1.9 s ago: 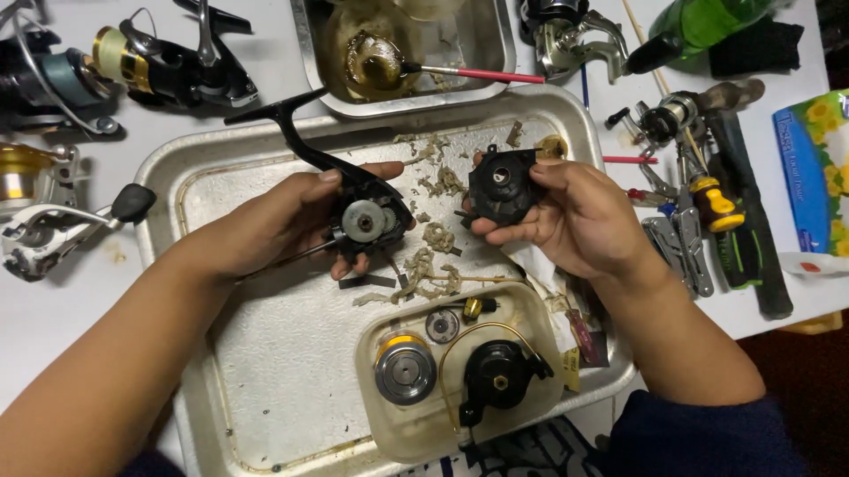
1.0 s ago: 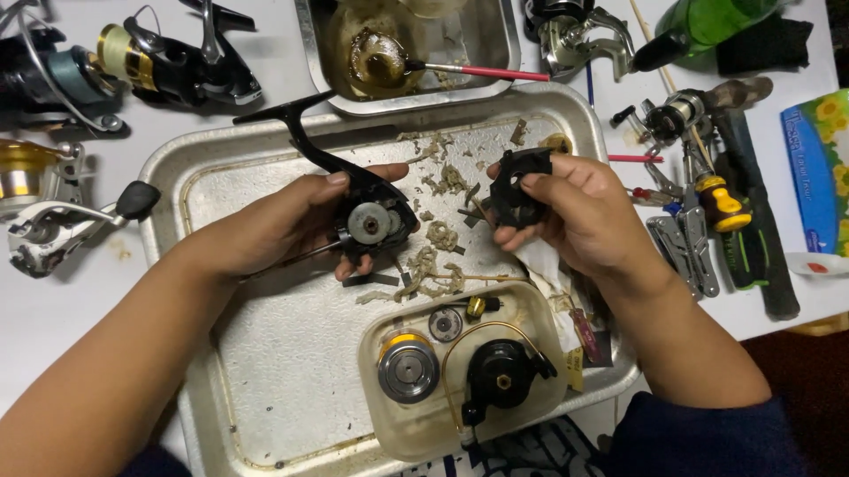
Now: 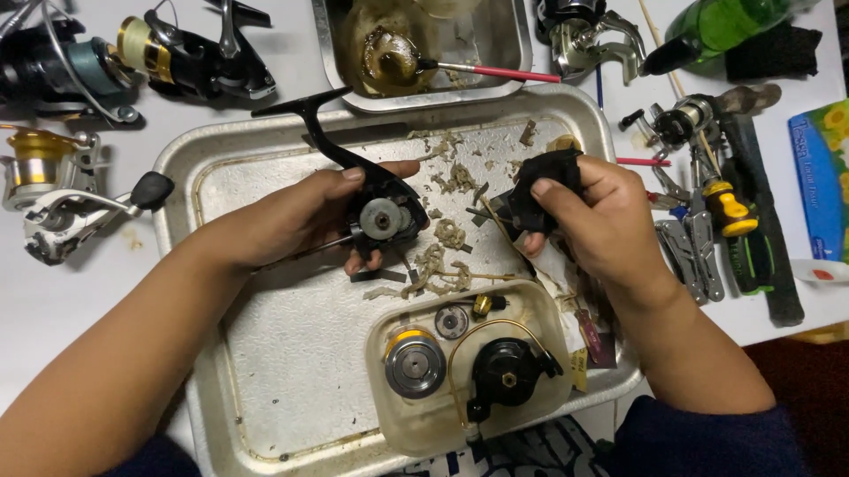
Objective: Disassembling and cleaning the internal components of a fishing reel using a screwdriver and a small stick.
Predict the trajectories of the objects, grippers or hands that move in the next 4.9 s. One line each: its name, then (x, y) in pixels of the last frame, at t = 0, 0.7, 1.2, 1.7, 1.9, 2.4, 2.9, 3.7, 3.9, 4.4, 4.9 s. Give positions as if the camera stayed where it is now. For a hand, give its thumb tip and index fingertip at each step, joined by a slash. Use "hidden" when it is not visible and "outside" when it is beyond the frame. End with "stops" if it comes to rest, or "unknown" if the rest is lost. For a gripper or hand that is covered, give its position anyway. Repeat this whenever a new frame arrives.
black reel body with exposed gear: (374, 200) (372, 201) (337, 155) (237, 134) (239, 151) (260, 150) (256, 148) (265, 136) stops
black reel side cover: (543, 188) (547, 189) (557, 185) (571, 187) (575, 188) (575, 186) (571, 188) (558, 178) (544, 165) (503, 159) (495, 160)
left hand: (362, 175)/(422, 167) (363, 176)/(419, 171) (355, 197)/(387, 133) (258, 178)/(261, 104) (271, 192)/(264, 123) (284, 185)/(264, 117) (277, 184)/(251, 157) (363, 156)/(351, 111) (467, 149)/(474, 115) (471, 170)/(481, 140) (458, 182)/(474, 141)
right hand: (534, 184)/(531, 199) (535, 185)/(531, 195) (549, 180)/(541, 184) (562, 181)/(553, 182) (562, 181)/(555, 182) (562, 187)/(553, 176) (559, 186)/(547, 177) (586, 167)/(548, 180) (581, 146)/(520, 143) (533, 144)/(490, 166) (536, 151)/(500, 177)

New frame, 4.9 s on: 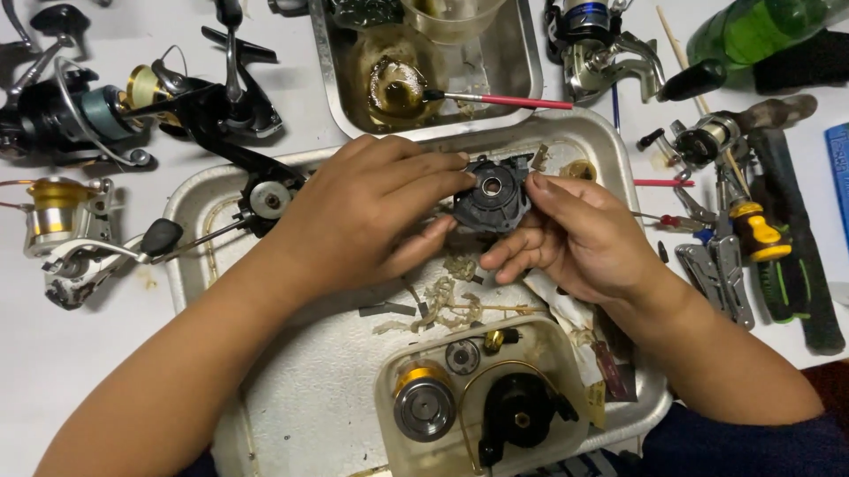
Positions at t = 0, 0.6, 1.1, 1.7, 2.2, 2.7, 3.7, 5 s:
black reel side cover: (491, 196) (488, 196) (433, 187) (439, 176) (439, 170) (445, 177) (445, 183) (459, 210)
thin wooden stick: (517, 266) (517, 266) (517, 266) (517, 266) (517, 266) (505, 246) (644, 108) (518, 215)
left hand: (452, 222)/(467, 180) (455, 239)/(470, 179) (424, 155)/(451, 139) (414, 149)/(422, 133) (406, 154)/(418, 132) (418, 164)/(445, 122) (421, 165)/(453, 133) (443, 191)/(476, 166)
right hand: (534, 185)/(499, 210) (527, 185)/(490, 209) (512, 188)/(494, 158) (622, 256)/(618, 242) (632, 279)/(621, 262) (508, 259)/(524, 258) (607, 119)/(648, 100) (481, 207)/(495, 208)

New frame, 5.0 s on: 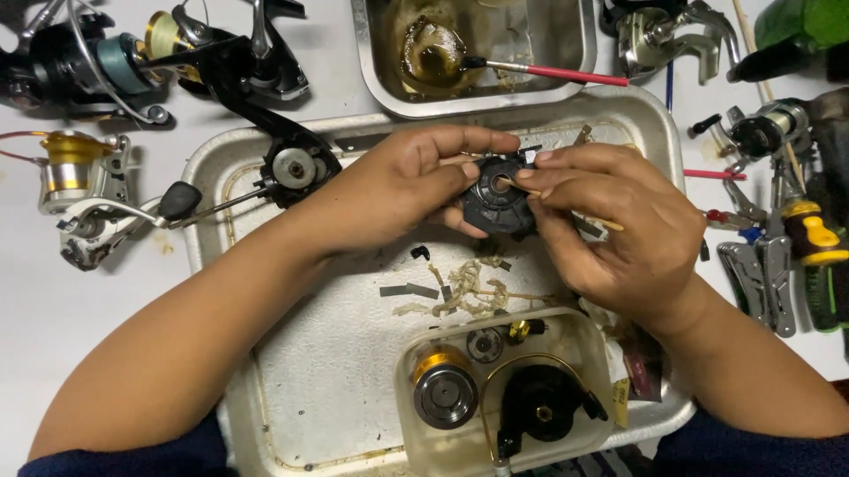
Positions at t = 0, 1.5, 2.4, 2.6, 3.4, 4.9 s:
thin wooden stick: (564, 204) (553, 230) (566, 205) (573, 195) (570, 213) (573, 180)
left hand: (487, 173)/(522, 147) (484, 181)/(524, 160) (483, 191)/(521, 148) (496, 205)/(527, 133) (503, 186)/(528, 143) (497, 201)/(528, 149)
right hand: (528, 192)/(546, 195) (530, 219)/(537, 217) (539, 198)/(550, 203) (545, 190)/(557, 194) (550, 193)/(555, 208) (552, 191)/(564, 174)

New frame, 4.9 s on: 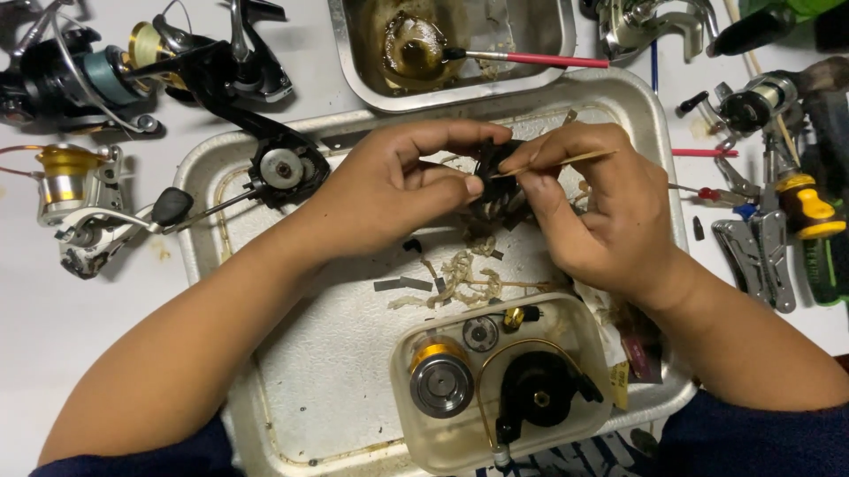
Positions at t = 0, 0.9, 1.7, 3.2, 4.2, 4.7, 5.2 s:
black reel side cover: (496, 180) (483, 185) (481, 188) (485, 187) (478, 178) (476, 184) (477, 189)
thin wooden stick: (554, 163) (548, 167) (539, 192) (543, 168) (549, 168) (534, 202) (528, 200)
left hand: (477, 187)/(507, 134) (461, 163)/(503, 130) (459, 165)/(503, 133) (476, 171)/(501, 128) (471, 149)/(501, 149) (477, 156)/(496, 163) (485, 167)/(500, 174)
right hand: (531, 174)/(541, 156) (522, 173)/(525, 161) (517, 182)/(519, 186) (519, 175)/(518, 166) (542, 172)/(541, 161) (515, 197)/(515, 195) (512, 198)/(503, 191)

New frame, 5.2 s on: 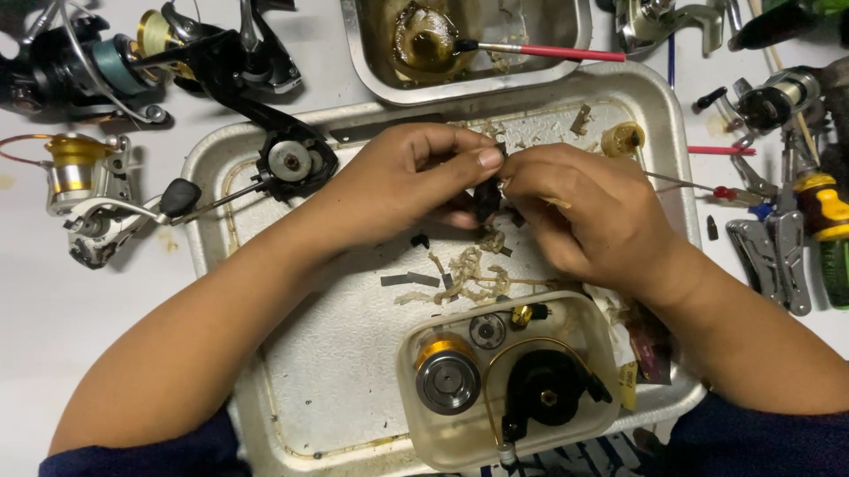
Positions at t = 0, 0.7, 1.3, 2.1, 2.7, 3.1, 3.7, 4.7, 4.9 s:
black reel side cover: (490, 183) (488, 180) (485, 179) (482, 182) (489, 182) (493, 175) (497, 176) (502, 168) (505, 163)
thin wooden stick: (541, 195) (560, 153) (551, 165) (543, 176) (548, 163) (552, 156) (560, 153) (571, 148) (604, 125)
left hand: (498, 160)/(513, 167) (493, 153)/(514, 169) (488, 144)/(508, 183) (489, 142)/(500, 189) (494, 154)/(510, 164) (492, 164)/(511, 138) (500, 176)/(517, 133) (486, 211)/(520, 118) (479, 215)/(518, 98)
right hand: (525, 192)/(516, 185) (541, 165)/(546, 149) (531, 171)/(537, 158) (528, 178)/(525, 173) (534, 167)/(532, 159) (536, 163)/(539, 148) (541, 162)/(546, 149) (543, 159)/(553, 149) (574, 134)/(595, 124)

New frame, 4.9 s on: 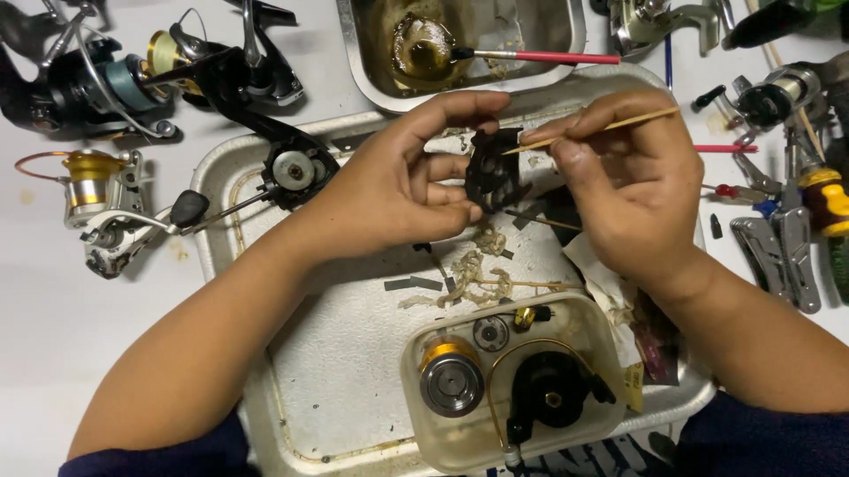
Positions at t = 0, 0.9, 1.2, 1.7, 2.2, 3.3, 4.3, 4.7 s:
thin wooden stick: (590, 130) (558, 165) (557, 172) (548, 183) (543, 178) (547, 176) (547, 180) (544, 194)
left hand: (472, 220)/(505, 106) (490, 222)/(507, 107) (493, 228)/(506, 109) (489, 228)/(506, 112) (485, 226)/(510, 120) (489, 229)/(512, 123) (492, 222)/(501, 130) (488, 216)/(495, 126)
right hand: (562, 139)/(582, 129) (537, 166)/(545, 155) (529, 172)/(536, 163) (520, 178)/(526, 178) (520, 180)/(525, 173) (528, 171)/(531, 173) (526, 180)/(532, 174) (519, 188)/(528, 190)

